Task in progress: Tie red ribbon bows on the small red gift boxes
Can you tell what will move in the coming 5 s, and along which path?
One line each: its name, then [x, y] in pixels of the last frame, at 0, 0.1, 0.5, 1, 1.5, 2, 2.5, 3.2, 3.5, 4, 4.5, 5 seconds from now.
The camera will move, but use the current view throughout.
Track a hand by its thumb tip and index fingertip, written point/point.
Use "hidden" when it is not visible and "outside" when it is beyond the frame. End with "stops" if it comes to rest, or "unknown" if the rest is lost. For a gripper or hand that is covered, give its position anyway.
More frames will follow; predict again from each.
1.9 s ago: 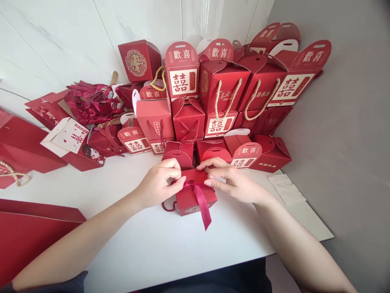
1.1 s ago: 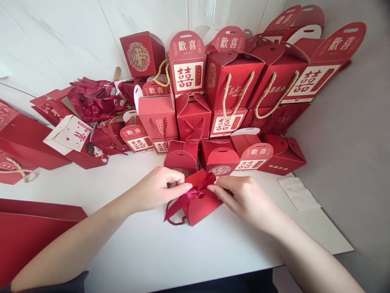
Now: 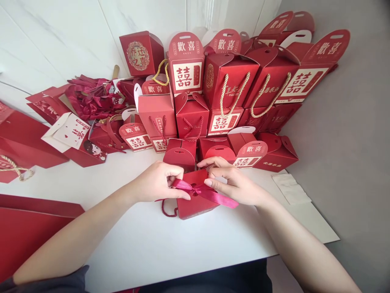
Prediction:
small red gift box with ribbon bow: [196, 195] [195, 195] [195, 195] [191, 194] [189, 193] [194, 194] [199, 196] [190, 196] stops
left hand: [191, 199]/[169, 186] [190, 198]/[167, 185] [183, 198]/[163, 183] [185, 181]/[173, 194] [193, 184]/[165, 183] [197, 190]/[169, 185] [200, 206]/[172, 190] [191, 180]/[187, 172] [192, 186]/[187, 187] [179, 183]/[176, 183] [182, 185]/[163, 186] [191, 194]/[166, 181]
right hand: [207, 183]/[217, 191] [207, 183]/[217, 193] [207, 183]/[218, 193] [196, 219]/[191, 210] [201, 220]/[192, 225] [207, 194]/[198, 187] [203, 183]/[216, 190] [204, 179]/[208, 189] [201, 187]/[205, 194] [213, 172]/[214, 176] [208, 201]/[223, 212] [211, 209]/[229, 217]

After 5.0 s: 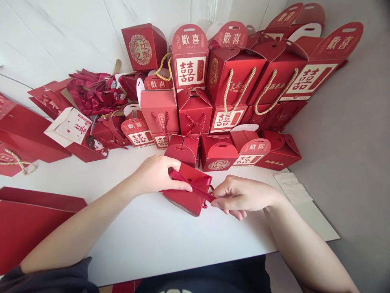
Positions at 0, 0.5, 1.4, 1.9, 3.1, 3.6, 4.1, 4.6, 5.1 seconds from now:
small red gift box with ribbon bow: [188, 191] [187, 194] [186, 194] [190, 196] [196, 185] [201, 181] [191, 187] [193, 191] [194, 196]
left hand: [192, 190]/[168, 177] [183, 198]/[170, 189] [170, 188]/[158, 191] [167, 196]/[156, 198] [195, 175]/[179, 185] [195, 173]/[180, 182] [196, 182]/[173, 179] [201, 188]/[177, 181] [200, 197]/[175, 187]
right hand: [213, 205]/[230, 213] [211, 185]/[207, 176] [207, 190]/[214, 195] [208, 185]/[219, 193] [191, 229]/[182, 212] [177, 216]/[171, 201] [201, 231]/[190, 232] [219, 178]/[210, 172] [212, 187]/[209, 187]

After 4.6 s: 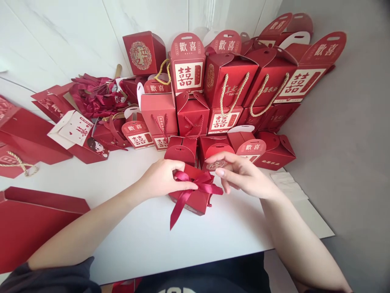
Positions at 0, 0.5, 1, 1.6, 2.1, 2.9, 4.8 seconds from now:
small red gift box with ribbon bow: [191, 190] [193, 195] [193, 194] [193, 193] [190, 194] [161, 210] hidden
left hand: [199, 188]/[176, 181] [198, 196]/[174, 187] [192, 202]/[175, 194] [191, 200]/[176, 195] [172, 210]/[188, 168] [154, 227]/[179, 182] unknown
right hand: [216, 177]/[207, 172] [209, 186]/[207, 186] [207, 184]/[218, 190] [208, 182]/[220, 188] [214, 171]/[218, 177] [208, 172]/[213, 179] [202, 179]/[209, 186]

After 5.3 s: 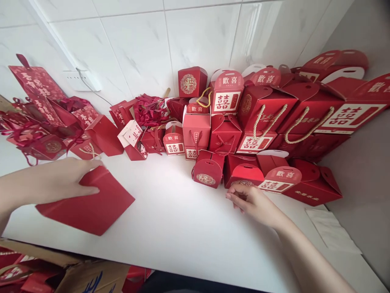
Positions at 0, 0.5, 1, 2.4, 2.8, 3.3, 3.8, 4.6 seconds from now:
tall red gift box with window: [147, 180] [165, 170] [177, 163] [184, 186] [182, 183] [182, 181] [182, 182] [184, 177]
right hand: [228, 194]/[232, 202] [226, 192]/[226, 197] [175, 158]/[180, 145] [224, 182]/[213, 188] [212, 173]/[217, 183] [213, 179]/[217, 188] [214, 178]/[220, 188] [215, 168]/[226, 178]

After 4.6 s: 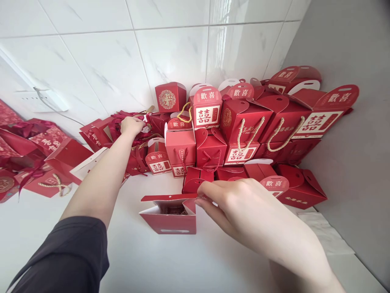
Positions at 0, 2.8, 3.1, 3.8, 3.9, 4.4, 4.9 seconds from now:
tall red gift box with window: [172, 215] [169, 217] [169, 217] [169, 213] [167, 214] [168, 222] [168, 222]
white illustrated wedding card: hidden [197, 158] [196, 162] [211, 171] [203, 168] hidden hidden
left hand: [146, 125]/[142, 124] [141, 118]/[128, 110] [159, 211]/[176, 178] [168, 191]/[170, 194] [167, 190]/[169, 193] [162, 198]/[170, 204] [167, 205]/[157, 215]
right hand: [206, 197]/[220, 210] [214, 150]/[216, 153] [211, 151]/[214, 154] [217, 170]/[215, 179] [210, 175]/[211, 182] [194, 195]/[196, 207] [195, 195]/[198, 206]

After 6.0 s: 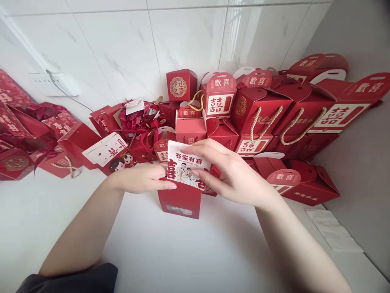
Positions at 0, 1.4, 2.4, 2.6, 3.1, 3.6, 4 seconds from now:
white illustrated wedding card: [188, 166] [178, 197] [176, 199] [177, 198] [176, 198] [177, 199] [175, 196]
left hand: [177, 184]/[171, 186] [176, 183]/[182, 181] [171, 185]/[178, 183] [171, 183]/[178, 182] [169, 183]/[176, 183] stops
right hand: [201, 171]/[182, 151] [192, 189]/[196, 194] [191, 190]/[196, 195] [193, 189]/[198, 197] [191, 187]/[195, 195] [192, 188]/[196, 196] [193, 188]/[193, 194]

